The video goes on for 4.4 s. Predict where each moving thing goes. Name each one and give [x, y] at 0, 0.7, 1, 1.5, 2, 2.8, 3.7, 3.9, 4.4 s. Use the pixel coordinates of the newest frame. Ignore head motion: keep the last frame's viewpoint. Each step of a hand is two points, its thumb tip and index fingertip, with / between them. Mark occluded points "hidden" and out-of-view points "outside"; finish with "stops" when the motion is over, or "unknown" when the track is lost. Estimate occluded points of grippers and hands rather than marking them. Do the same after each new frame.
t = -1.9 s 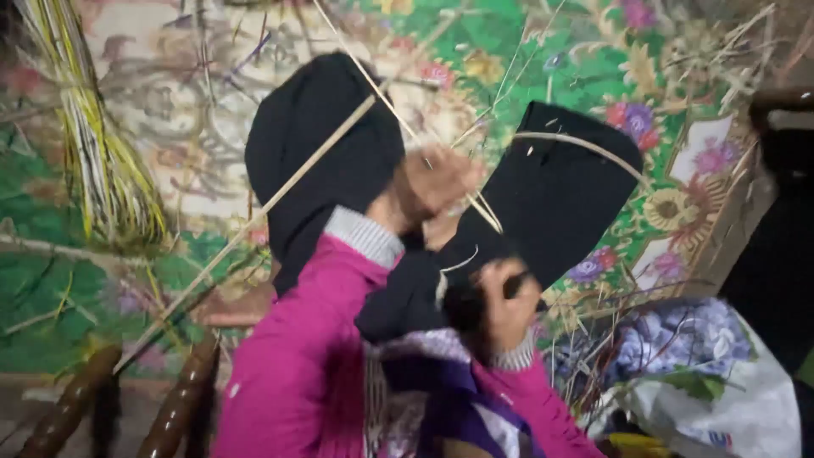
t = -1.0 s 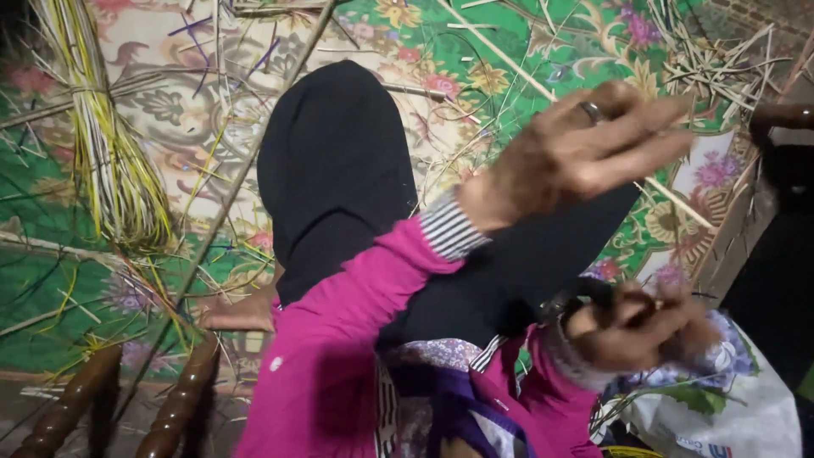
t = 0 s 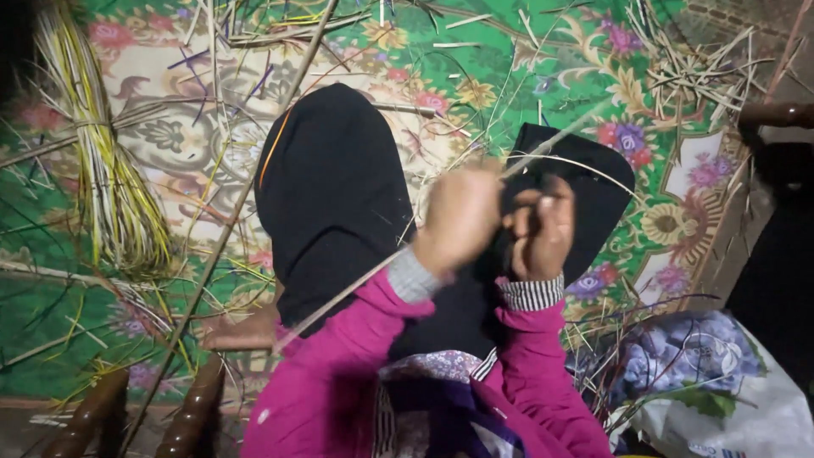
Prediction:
small dark knife: [511, 235] [491, 192] [514, 183] [425, 220] [509, 194] [415, 205] [521, 166] [491, 188] [523, 178]
thin pale cane strip: [528, 159] [482, 186] [461, 201] [466, 171] [468, 202] [450, 171] [316, 133] [307, 120] [245, 120]
thin pale cane strip: [350, 293] [295, 309] [385, 215] [387, 194] [391, 214] [286, 320] hidden hidden [363, 266]
left hand: [499, 182]/[490, 183] [418, 233]/[414, 234] [397, 255]/[394, 256] [411, 228]/[411, 230] [408, 256]/[407, 260] [396, 230]/[391, 229] [301, 178]/[289, 181] [287, 174]/[276, 171] [446, 206]/[442, 183]
right hand: [549, 197]/[558, 183] [494, 180]/[494, 172] [528, 165]/[538, 157] [432, 215]/[427, 202] [513, 180]/[513, 162] [419, 203]/[414, 189] [530, 154]/[535, 156] [487, 171]/[496, 155] [449, 184]/[463, 145]

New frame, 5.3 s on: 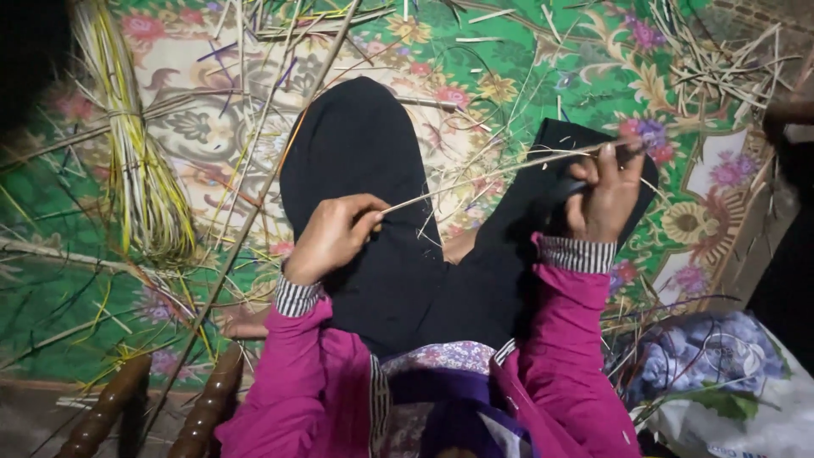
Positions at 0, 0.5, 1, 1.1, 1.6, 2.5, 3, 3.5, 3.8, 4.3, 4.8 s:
small dark knife: [613, 159] [441, 220] [510, 183] [511, 177] [544, 185] [453, 207] [511, 180] [571, 153] [444, 229] [447, 241] [489, 207]
thin pale cane strip: [477, 181] [541, 130] [524, 152] [527, 153] [498, 185] [403, 248] [344, 262] [560, 145] [520, 143] [531, 140] [542, 163]
left hand: [378, 214]/[384, 213] [432, 225]/[429, 225] [399, 267]/[402, 264] [390, 277]/[394, 276] [412, 260]/[409, 231] [435, 225]/[436, 224] [352, 257]/[357, 258] [373, 242]/[378, 241] [415, 245]/[419, 245] [432, 245]/[436, 247] [432, 242]/[440, 239]
right hand: [610, 147]/[629, 139] [449, 219]/[450, 202] [513, 176]/[515, 157] [517, 172]/[519, 157] [556, 167]/[564, 157] [462, 206]/[464, 191] [580, 153]/[592, 138] [578, 143]/[580, 126] [451, 225]/[446, 196] [455, 239]/[446, 219] [492, 206]/[496, 187]

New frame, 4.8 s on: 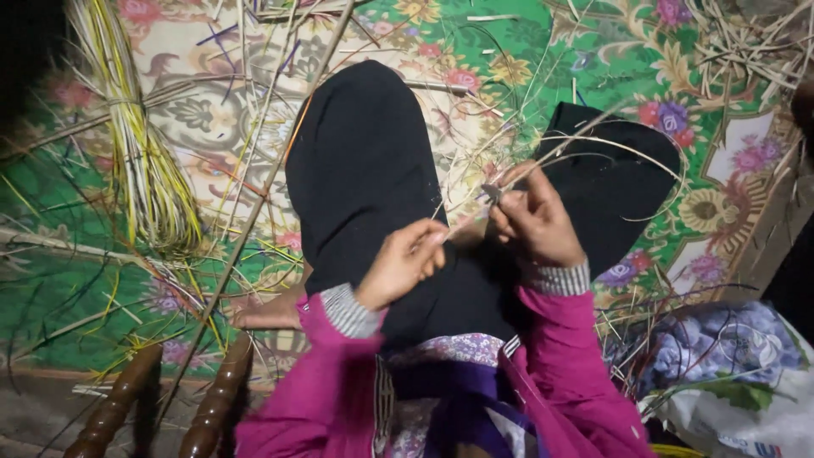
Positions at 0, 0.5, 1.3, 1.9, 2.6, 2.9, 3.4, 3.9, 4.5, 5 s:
small dark knife: [497, 200] [517, 173] [468, 183] [568, 154] [496, 195] [521, 190] [538, 176] [527, 193] [494, 206] [507, 173]
thin pale cane strip: [553, 153] [565, 160] [560, 115] [545, 166] [581, 160] [558, 180] [508, 210] [562, 173] [541, 152] [571, 127]
left hand: [438, 236]/[446, 234] [444, 189]/[450, 172] [457, 200]/[459, 203] [438, 239]/[436, 229] [499, 227]/[494, 226] [491, 236]/[489, 236] [484, 238]/[488, 232] [467, 242]/[472, 238] [472, 200]/[482, 209] [470, 222]/[475, 215]
right hand: [501, 200]/[505, 179] [526, 174]/[530, 164] [476, 183]/[473, 163] [576, 159]/[579, 146] [510, 201]/[508, 175] [532, 193]/[536, 164] [546, 175]/[550, 155] [535, 193]/[536, 174] [506, 212]/[503, 199] [514, 177]/[520, 151]

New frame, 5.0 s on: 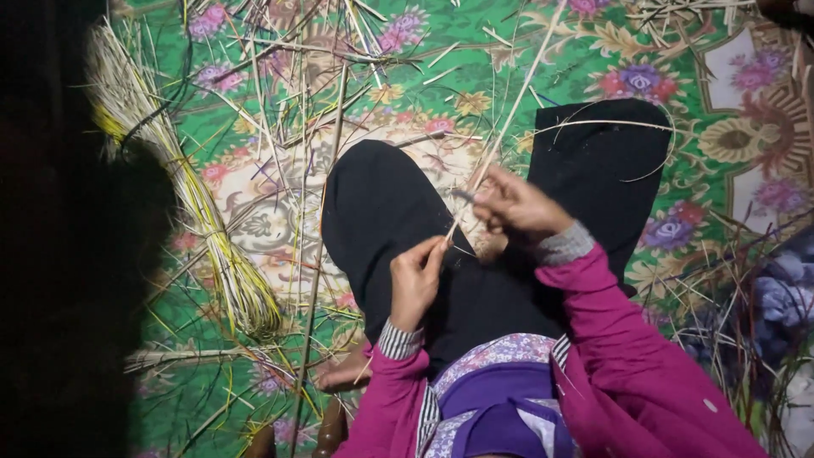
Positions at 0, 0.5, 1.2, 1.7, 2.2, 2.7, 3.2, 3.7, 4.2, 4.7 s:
small dark knife: [471, 200] [470, 206] [488, 180] [448, 209] [459, 200] [470, 191] [459, 200] [449, 210] [438, 219] [466, 197]
thin pale cane strip: [496, 146] [475, 185] [418, 267] [401, 285] [395, 279] [421, 273] [406, 270] [397, 256] [411, 262] [446, 225]
left hand: [443, 247]/[447, 241] [452, 233]/[457, 226] [428, 263]/[430, 254] [450, 219]/[449, 221] [410, 261]/[414, 256] [445, 240]/[447, 234] [439, 233]/[438, 228] [418, 229]/[417, 227] [433, 236]/[432, 229] [431, 258]/[432, 252]
right hand: [476, 201]/[475, 179] [472, 204]/[470, 180] [495, 181]/[492, 154] [455, 213]/[452, 184] [551, 130]/[545, 112] [478, 193]/[474, 181] [460, 192]/[461, 177] [467, 201]/[460, 186] [446, 220]/[439, 204] [470, 199]/[466, 183]

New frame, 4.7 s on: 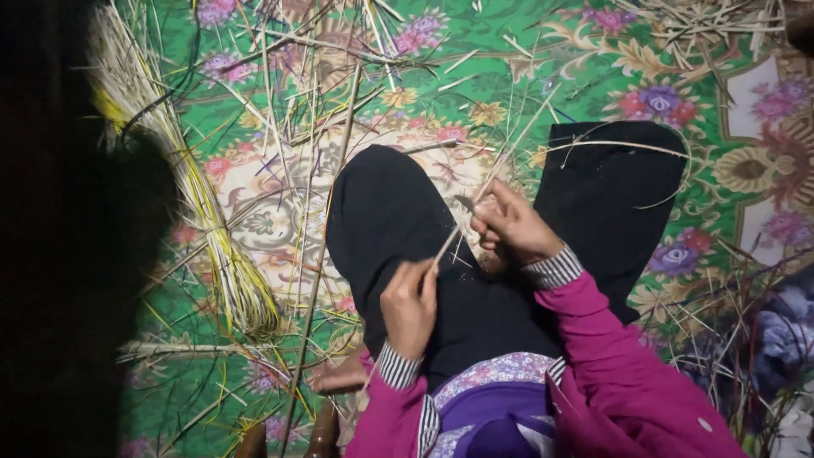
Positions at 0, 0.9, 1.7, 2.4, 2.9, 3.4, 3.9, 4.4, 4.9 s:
small dark knife: [472, 207] hidden hidden [504, 202] [483, 221] [482, 235] [450, 227] [479, 208] hidden
thin pale cane strip: [452, 235] [451, 243] [444, 266] [449, 271] [377, 250] [277, 315] [447, 209] [483, 189] [484, 196]
left hand: [435, 269]/[436, 263] [441, 275]/[431, 255] [433, 278]/[433, 287] [445, 282]/[441, 289] [383, 266]/[380, 262] [183, 296]/[166, 288] [400, 253]/[401, 257] [431, 254]/[436, 244] [440, 267]/[444, 263]
right hand: [476, 210]/[474, 194] [486, 210]/[486, 188] [518, 185]/[513, 172] [514, 206]/[506, 189] [473, 230]/[472, 204] [467, 234]/[465, 208] [459, 224]/[447, 205] [482, 202]/[479, 207] [482, 209]/[478, 200]

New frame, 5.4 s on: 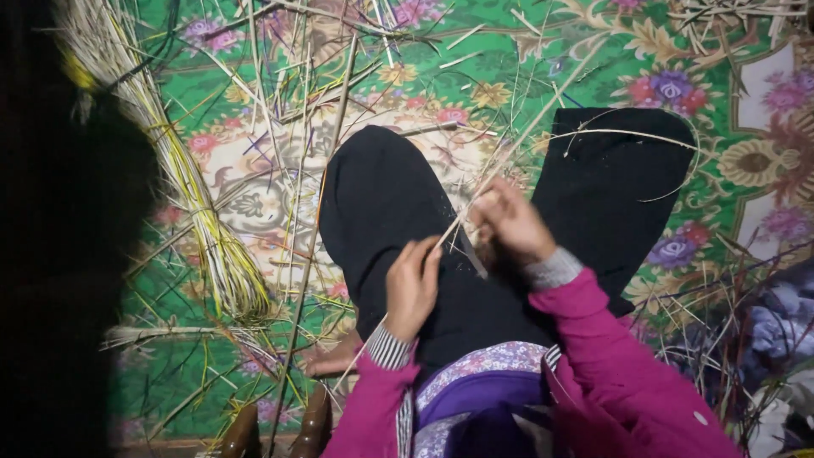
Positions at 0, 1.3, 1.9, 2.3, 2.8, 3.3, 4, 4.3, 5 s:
small dark knife: hidden hidden [460, 219] [526, 152] [492, 207] [458, 260] [503, 186] [455, 222] [501, 195]
thin pale cane strip: [471, 206] [433, 230] [445, 245] [434, 288] [461, 235] [508, 151] [487, 194] [476, 199] [467, 233]
left hand: [438, 251]/[442, 240] [428, 244]/[434, 247] [442, 253]/[447, 256] [427, 299]/[432, 294] [442, 267]/[448, 267] [447, 268]/[456, 267] [432, 237]/[431, 225] [453, 228]/[454, 231] [461, 247]/[459, 233]
right hand: [480, 203]/[479, 193] [505, 177]/[507, 145] [472, 219]/[463, 201] [528, 162]/[531, 143] [482, 222]/[470, 215] [469, 255]/[453, 238] [504, 185]/[502, 168] [464, 224]/[456, 211] [504, 200]/[503, 184]

